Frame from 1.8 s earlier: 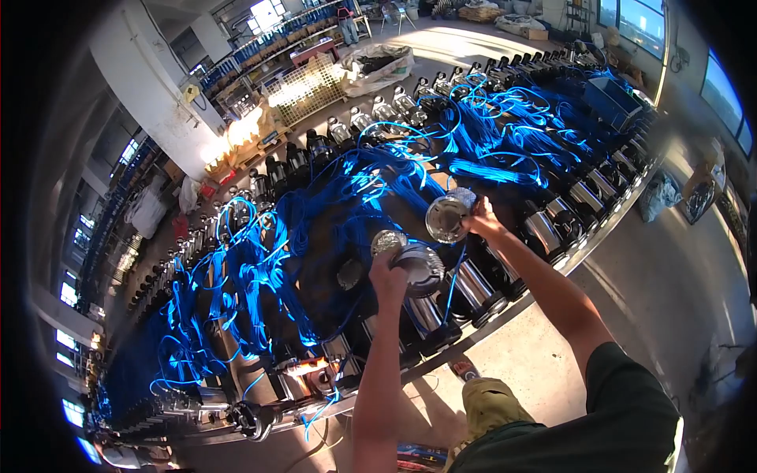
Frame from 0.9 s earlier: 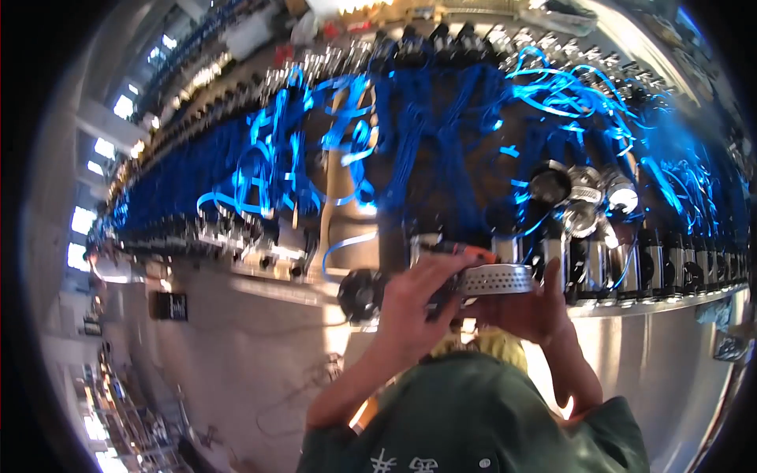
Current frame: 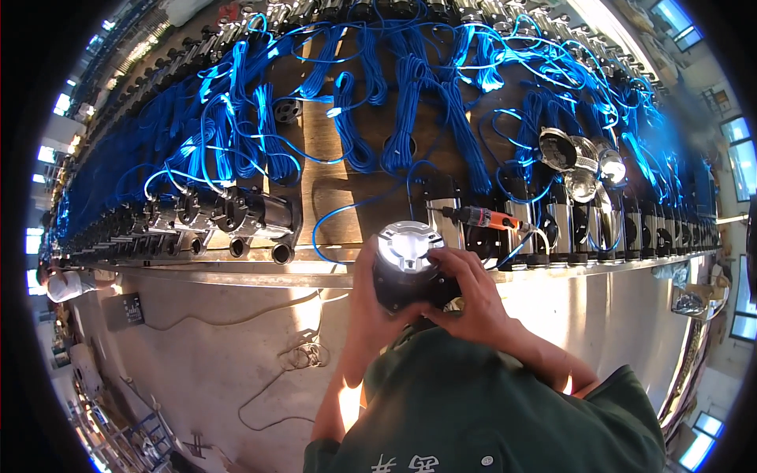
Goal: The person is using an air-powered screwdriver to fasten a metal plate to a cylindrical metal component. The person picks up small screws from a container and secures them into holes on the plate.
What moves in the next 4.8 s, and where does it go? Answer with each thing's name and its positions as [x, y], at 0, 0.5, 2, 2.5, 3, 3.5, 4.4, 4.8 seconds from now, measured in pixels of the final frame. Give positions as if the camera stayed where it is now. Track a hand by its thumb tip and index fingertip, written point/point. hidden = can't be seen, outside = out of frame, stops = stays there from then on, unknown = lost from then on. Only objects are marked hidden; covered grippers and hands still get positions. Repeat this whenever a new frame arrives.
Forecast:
round perforated steel base plate: [409, 247] [421, 253] [418, 280] stops
handful of small screws: hidden hidden hidden hidden hidden [578, 154] [536, 281] [334, 277]
left hand: [422, 302]/[378, 243] [416, 266]/[400, 234] outside [661, 457]/outside [511, 214]/[520, 253] [530, 191]/[539, 201] [534, 280]/[548, 275] [322, 277]/[336, 264]
right hand: [435, 307]/[440, 252] [442, 280]/[439, 241] [559, 214]/[554, 210] [553, 155]/[552, 145] [543, 151]/[538, 144] [571, 156]/[567, 160] [572, 152]/[576, 145] [475, 203]/[468, 213]

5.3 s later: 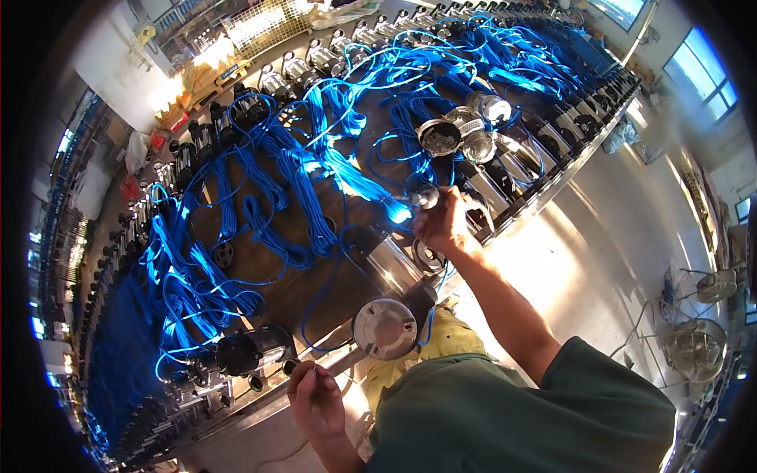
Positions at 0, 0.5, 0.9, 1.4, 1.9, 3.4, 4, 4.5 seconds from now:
orange pneumatic screwdriver: [428, 201] [499, 283] [462, 315] [448, 308] [417, 318] [438, 334] [435, 332] [416, 325]
handful of small screws: [316, 372] [354, 353] [389, 334] [389, 329] [377, 331] hidden hidden hidden
left hand: [307, 375]/[307, 363] [366, 342]/[378, 340] [373, 339]/[381, 332] [373, 329]/[381, 324] [361, 334]/[367, 328] [411, 345]/[356, 313] [412, 343]/[355, 314] [319, 358]/[321, 345]
right hand: [439, 189]/[429, 200] [502, 268]/[478, 228] [466, 310]/[447, 269] [472, 293]/[447, 258] [445, 302]/[417, 268] [413, 332]/[411, 314] [413, 333]/[405, 315] [408, 319]/[401, 287]

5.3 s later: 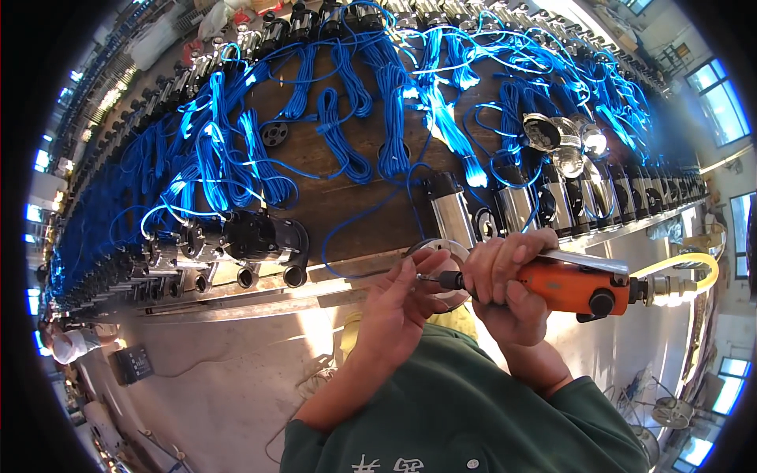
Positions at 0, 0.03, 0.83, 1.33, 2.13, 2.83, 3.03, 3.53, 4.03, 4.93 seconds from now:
orange pneumatic screwdriver: [565, 286] [565, 286] [559, 273] [524, 239] [558, 259] [559, 278] [556, 280] [532, 292] [510, 309] [564, 217]
handful of small screws: [420, 277] [420, 276] [433, 254] [359, 253] [426, 266] [430, 289] [427, 289] [439, 289] hidden hidden
left hand: [405, 263]/[430, 253] [404, 263]/[431, 252] [423, 251]/[436, 253] [363, 250]/[366, 236] [408, 266]/[415, 260] [412, 280]/[422, 282] [410, 283]/[419, 286] [440, 307]/[440, 282] [439, 307]/[435, 275] [453, 299]/[449, 250]
right hand: [516, 287]/[520, 253] [516, 286]/[520, 253] [501, 266]/[515, 233] [467, 240]/[478, 211] [494, 264]/[499, 216] [515, 285]/[507, 243] [512, 289]/[503, 246] [473, 298]/[485, 261] [440, 314]/[443, 287] [540, 202]/[541, 205]

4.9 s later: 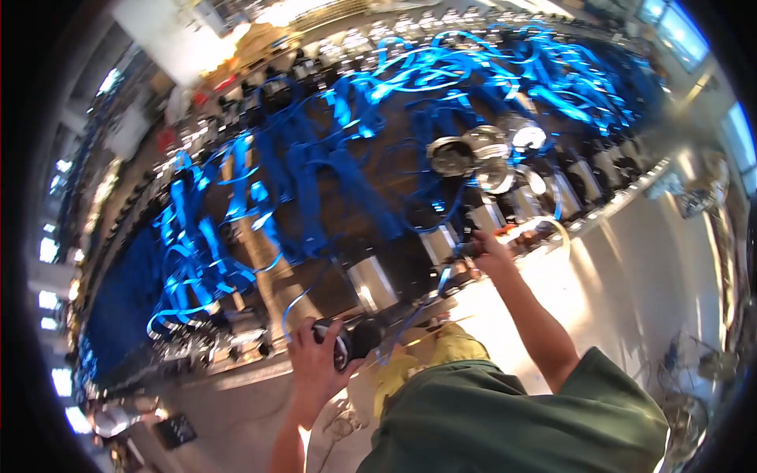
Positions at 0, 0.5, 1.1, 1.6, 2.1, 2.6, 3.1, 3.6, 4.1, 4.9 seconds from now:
round perforated steel base plate: [332, 348] [287, 393] hidden hidden hidden hidden hidden hidden hidden hidden
steel and black cylindrical pump: [349, 339] [294, 358] [272, 307] [264, 308] stops
orange pneumatic screwdriver: [503, 238] [486, 238] stops
steel and black cylindrical pump: [371, 281] [371, 281] [371, 281] [371, 281] [371, 281] [371, 281] [360, 278] [425, 310] [436, 304] [435, 303]
bundled blue power cable: [263, 207] [263, 207] [263, 207] [266, 226] [268, 184] [266, 217] [269, 225] [271, 232] [273, 225] [273, 221]
left hand: [358, 363]/[338, 326] [320, 394]/[268, 375] [316, 320]/[315, 326] [366, 340]/[372, 342] [247, 223]/[261, 219] [282, 230]/[297, 229] [335, 312]/[345, 311] [351, 317]/[362, 319] [381, 301]/[379, 310] [353, 248]/[355, 255]
right hand: [471, 230]/[474, 233] [317, 306]/[303, 319] [293, 321]/[285, 284] [416, 331]/[431, 314] [346, 188]/[340, 192] [365, 239]/[368, 232] [372, 321]/[372, 307] [472, 266]/[449, 273] [471, 271]/[466, 279] [464, 275]/[461, 280]

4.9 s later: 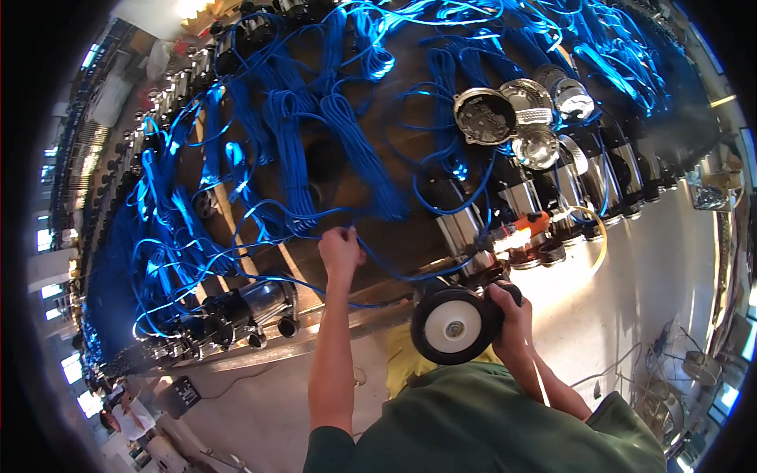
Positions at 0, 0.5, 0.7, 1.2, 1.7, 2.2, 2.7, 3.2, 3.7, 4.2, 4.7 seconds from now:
steel and black cylindrical pump: [455, 322] [456, 322] [454, 319] [455, 321] [473, 321] stops
black round pump cover: [324, 160] [327, 150] [336, 190] [417, 349] [460, 329] [459, 329] [463, 328] [456, 329] stops
left hand: [351, 223]/[353, 232] [338, 168]/[326, 164] [315, 187]/[334, 178] [440, 370]/[405, 337] [483, 347]/[456, 327] [490, 345]/[454, 327] [479, 345]/[451, 304] [476, 347]/[443, 308] [484, 373]/[405, 329] [385, 368]/[348, 351] [356, 348]/[352, 340]
right hand: [494, 288]/[489, 290] [498, 308]/[500, 289] [505, 305]/[508, 283] [505, 292]/[503, 279] [506, 299]/[503, 278] [505, 298]/[503, 275] [503, 297]/[503, 275] [501, 300]/[501, 280] [515, 251]/[514, 235] [474, 106]/[473, 100] [530, 127]/[529, 112]

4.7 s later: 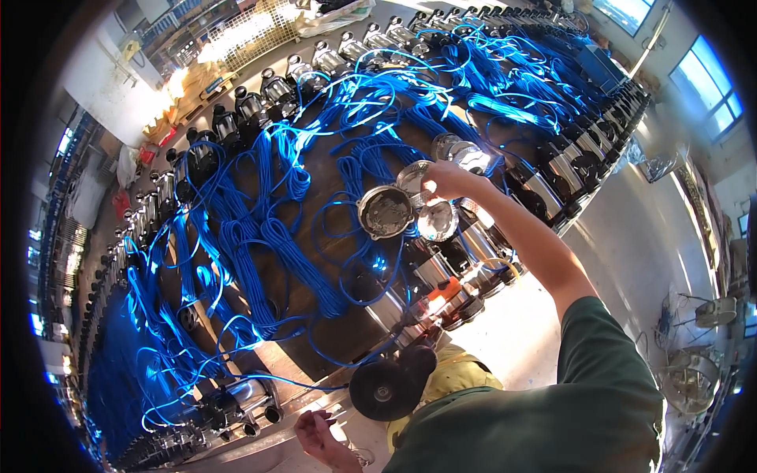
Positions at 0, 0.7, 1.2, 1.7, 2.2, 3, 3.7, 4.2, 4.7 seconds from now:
round perforated steel dish: [416, 180] [527, 147] stops
round perforated steel dish: [438, 221] [438, 221] [483, 167] [509, 179] stops
handful of small metal fasteners: hidden hidden hidden hidden hidden [419, 172] [393, 346] [375, 362] [398, 335]
left hand: [317, 417]/[314, 412] [326, 407]/[325, 401] [320, 417]/[320, 412] [317, 411]/[320, 406] [321, 416]/[324, 408] [391, 319]/[408, 313] [368, 336]/[400, 318] [356, 351]/[379, 336] [379, 323]/[398, 314]
right hand: [430, 204]/[428, 190] [437, 195]/[442, 173] [502, 157]/[504, 153] [419, 185]/[414, 181] [425, 177]/[428, 175] [421, 176]/[421, 174] [428, 205]/[426, 204] [421, 179]/[420, 177] [429, 168]/[428, 164]

